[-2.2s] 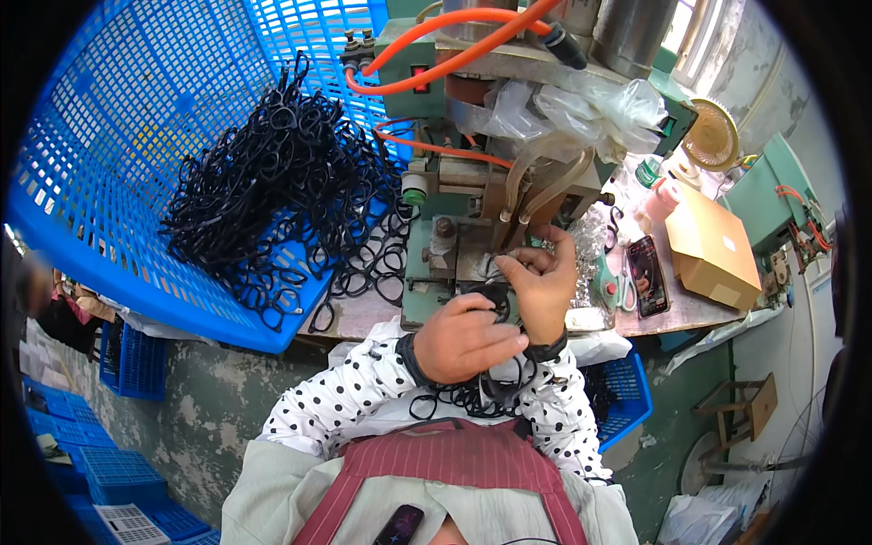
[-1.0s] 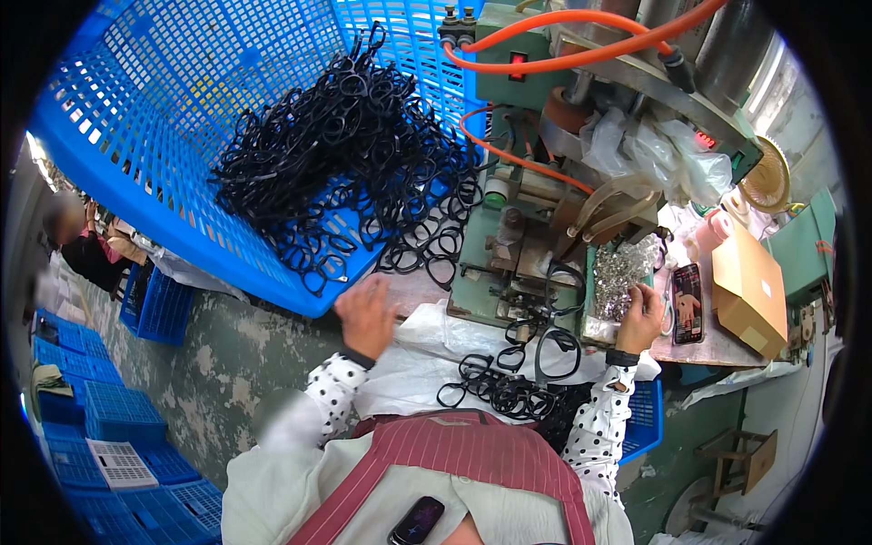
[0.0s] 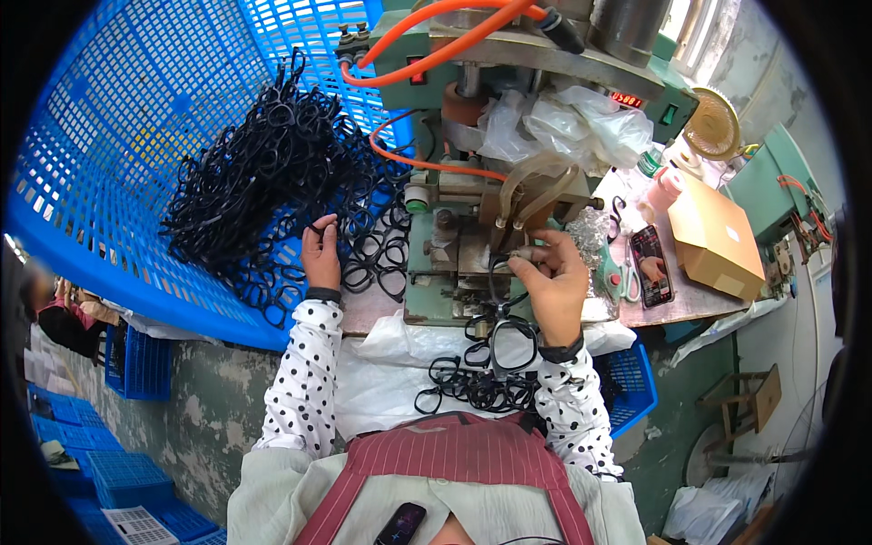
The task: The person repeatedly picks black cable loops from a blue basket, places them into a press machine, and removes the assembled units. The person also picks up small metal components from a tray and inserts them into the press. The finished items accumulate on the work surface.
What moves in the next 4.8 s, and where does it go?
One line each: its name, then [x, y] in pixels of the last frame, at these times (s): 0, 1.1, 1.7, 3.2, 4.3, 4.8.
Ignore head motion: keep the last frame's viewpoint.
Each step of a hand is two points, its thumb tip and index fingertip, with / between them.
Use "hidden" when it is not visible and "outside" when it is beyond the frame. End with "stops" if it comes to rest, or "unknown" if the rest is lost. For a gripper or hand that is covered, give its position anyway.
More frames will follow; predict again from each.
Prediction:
black plastic eyeglass frame: [331, 223] [513, 316] [512, 312] hidden hidden hidden
left hand: [334, 224]/[334, 216] [500, 326]/[533, 309] [496, 332]/[522, 312] [502, 343]/[522, 332] [496, 323]/[531, 314] [464, 282]/[465, 250]
right hand: [513, 263]/[532, 237] [568, 237]/[588, 220] [588, 268]/[590, 263] [537, 250]/[544, 241] [592, 260]/[602, 254] [591, 265]/[591, 263]

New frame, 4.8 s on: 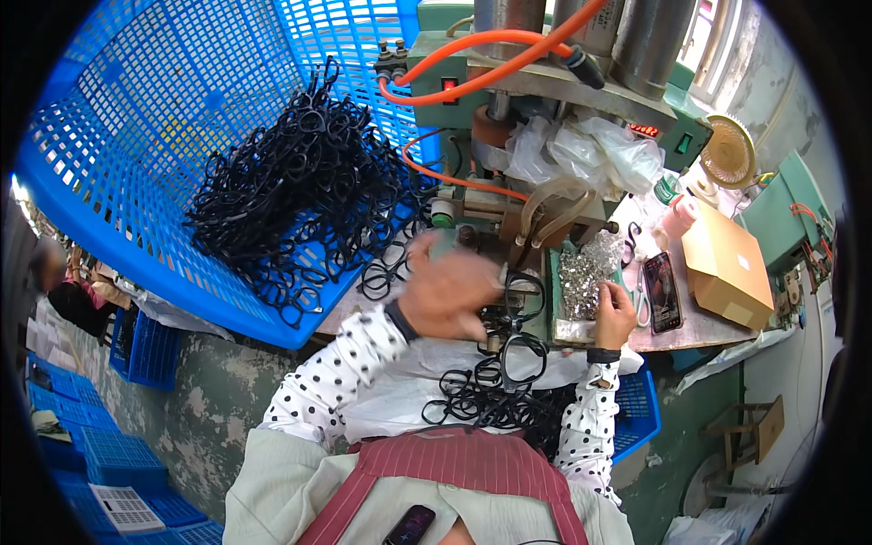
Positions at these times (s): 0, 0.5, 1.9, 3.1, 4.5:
black plastic eyeglass frame: hidden hidden [468, 289] [522, 329] hidden
left hand: [477, 296]/[479, 265] [399, 235]/[390, 229] [467, 263]/[474, 244] [421, 238]/[411, 222] [467, 302]/[482, 284]
right hand: [601, 285]/[601, 284] [604, 286]/[606, 283] [516, 267]/[545, 233] [597, 284]/[598, 279] [516, 262]/[543, 237]

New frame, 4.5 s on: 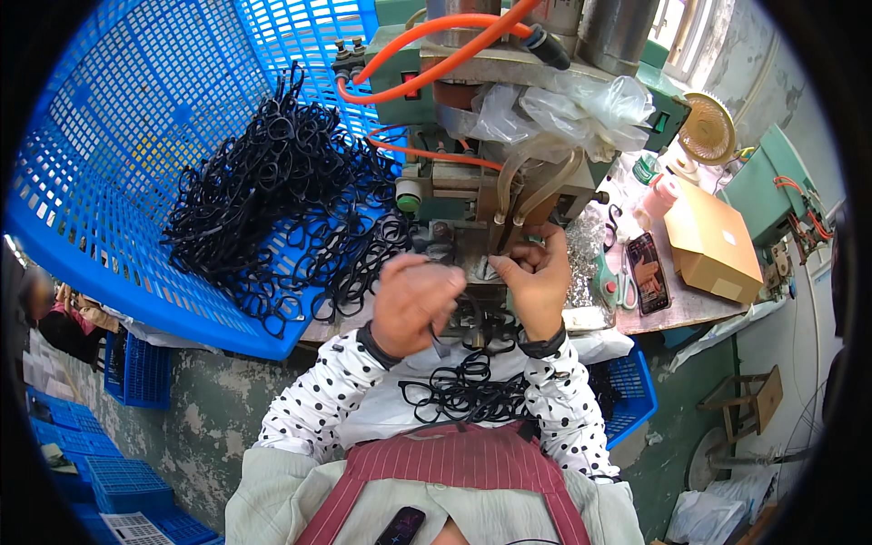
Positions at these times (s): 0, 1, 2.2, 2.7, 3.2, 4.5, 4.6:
black plastic eyeglass frame: [450, 319] [507, 322] [507, 322] hidden hidden hidden hidden
black plastic eyeglass frame: hidden hidden [339, 218] [409, 208] [412, 196] [499, 323] [501, 328]
left hand: [447, 300]/[461, 281] [413, 274]/[418, 253] [349, 221]/[344, 214] [423, 221]/[422, 202] [423, 211]/[422, 194] [487, 331]/[504, 317] [492, 335]/[512, 320]
right hand: [496, 255]/[522, 228] [576, 269]/[579, 267] [567, 264]/[568, 259] [517, 264]/[524, 256] [487, 262]/[518, 241] [512, 250]/[547, 218] [534, 250]/[563, 223]

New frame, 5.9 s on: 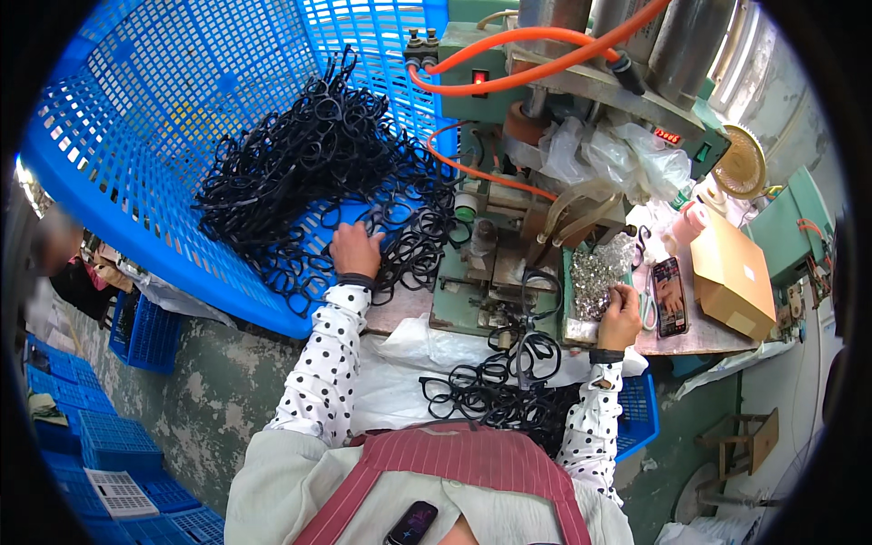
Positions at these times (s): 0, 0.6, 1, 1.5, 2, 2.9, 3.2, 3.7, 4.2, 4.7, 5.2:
black plastic eyeglass frame: hidden [425, 239] [502, 330] [530, 325] [531, 328] [531, 328] hidden hidden hidden hidden hidden
black plastic eyeglass frame: hidden hidden hidden hidden hidden [357, 244] [371, 226] [452, 187] [532, 327] [534, 326] [526, 324]
left hand: [378, 233]/[362, 229] [429, 237]/[434, 218] [507, 318]/[523, 302] [528, 341]/[552, 325] [435, 230]/[445, 218] [360, 248]/[370, 258] [378, 232]/[383, 241] [461, 204]/[466, 194] [524, 337]/[555, 329] [527, 347]/[553, 332] [422, 227]/[414, 216]
right hand: [614, 290]/[616, 286] [548, 278]/[569, 254] [533, 262]/[565, 235] [593, 293]/[602, 286] [606, 284]/[612, 285] [607, 284]/[610, 277] [579, 278]/[583, 267] [533, 265]/[560, 247] [604, 270]/[619, 263] [589, 292]/[598, 289] [605, 288]/[607, 288]

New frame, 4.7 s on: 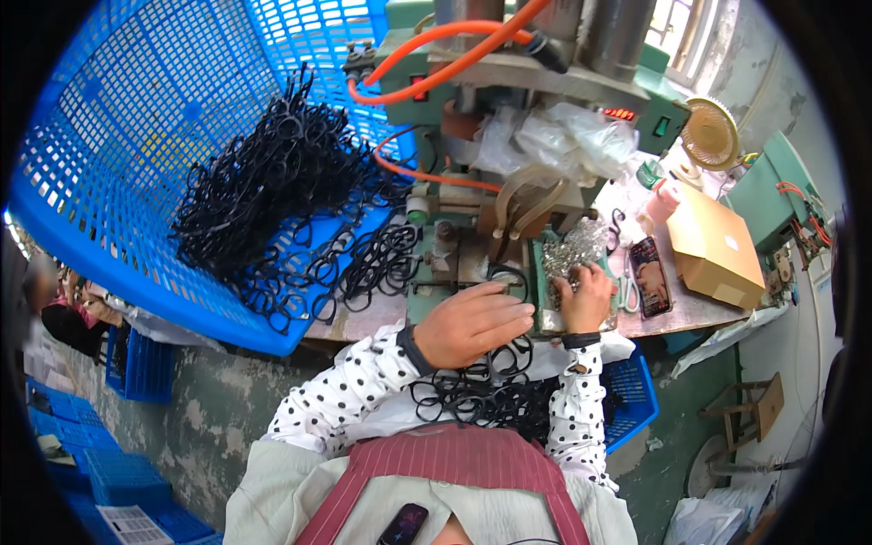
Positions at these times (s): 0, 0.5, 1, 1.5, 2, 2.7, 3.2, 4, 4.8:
black plastic eyeglass frame: hidden hidden [361, 220] [452, 303] [505, 321] [511, 323] [511, 323] [511, 323] hidden
black plastic eyeglass frame: hidden hidden hidden hidden hidden hidden hidden [334, 233] [407, 186]
left hand: [501, 343]/[524, 325] [392, 235]/[382, 225] [370, 229]/[365, 232] [454, 293]/[455, 278] [501, 334]/[523, 319] [418, 284]/[422, 272] [346, 261]/[349, 255] [335, 239]/[338, 246] [409, 204]/[416, 195]
right hand: [565, 281]/[574, 278] [580, 276]/[583, 275] [567, 271]/[569, 267] [501, 263]/[525, 235] [579, 262]/[595, 251] [579, 276]/[583, 273] [580, 275]/[584, 271] [579, 277]/[582, 272] [492, 259]/[524, 237]

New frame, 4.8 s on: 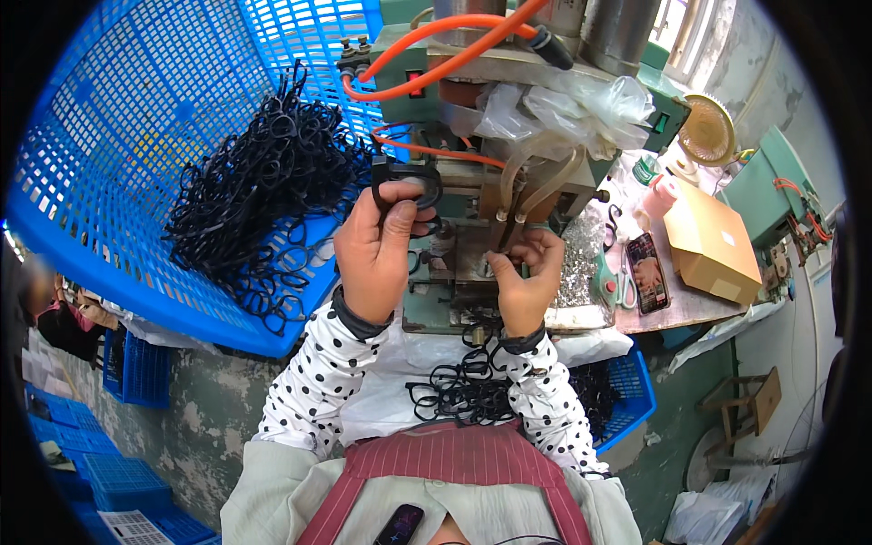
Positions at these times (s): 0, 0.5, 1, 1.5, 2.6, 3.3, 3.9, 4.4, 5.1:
black plastic eyeglass frame: [406, 183] [407, 190] [509, 322] [508, 320] [508, 320] hidden hidden hidden hidden
black plastic eyeglass frame: hidden hidden hidden hidden [406, 250] [505, 322] stops
left hand: [408, 201]/[415, 192] [409, 205]/[418, 195] [500, 332]/[524, 319] [489, 330]/[508, 315] [397, 259]/[396, 250] [492, 338]/[520, 325] [492, 333]/[524, 321] [367, 258]/[371, 253] [362, 221]/[360, 216]
right hand: [492, 256]/[524, 234] [493, 253]/[528, 227] [584, 261]/[597, 253] [584, 272]/[586, 268] [552, 259]/[551, 250] [523, 253]/[551, 224] [578, 270]/[581, 268] [585, 267]/[588, 265] [532, 271]/[538, 251]

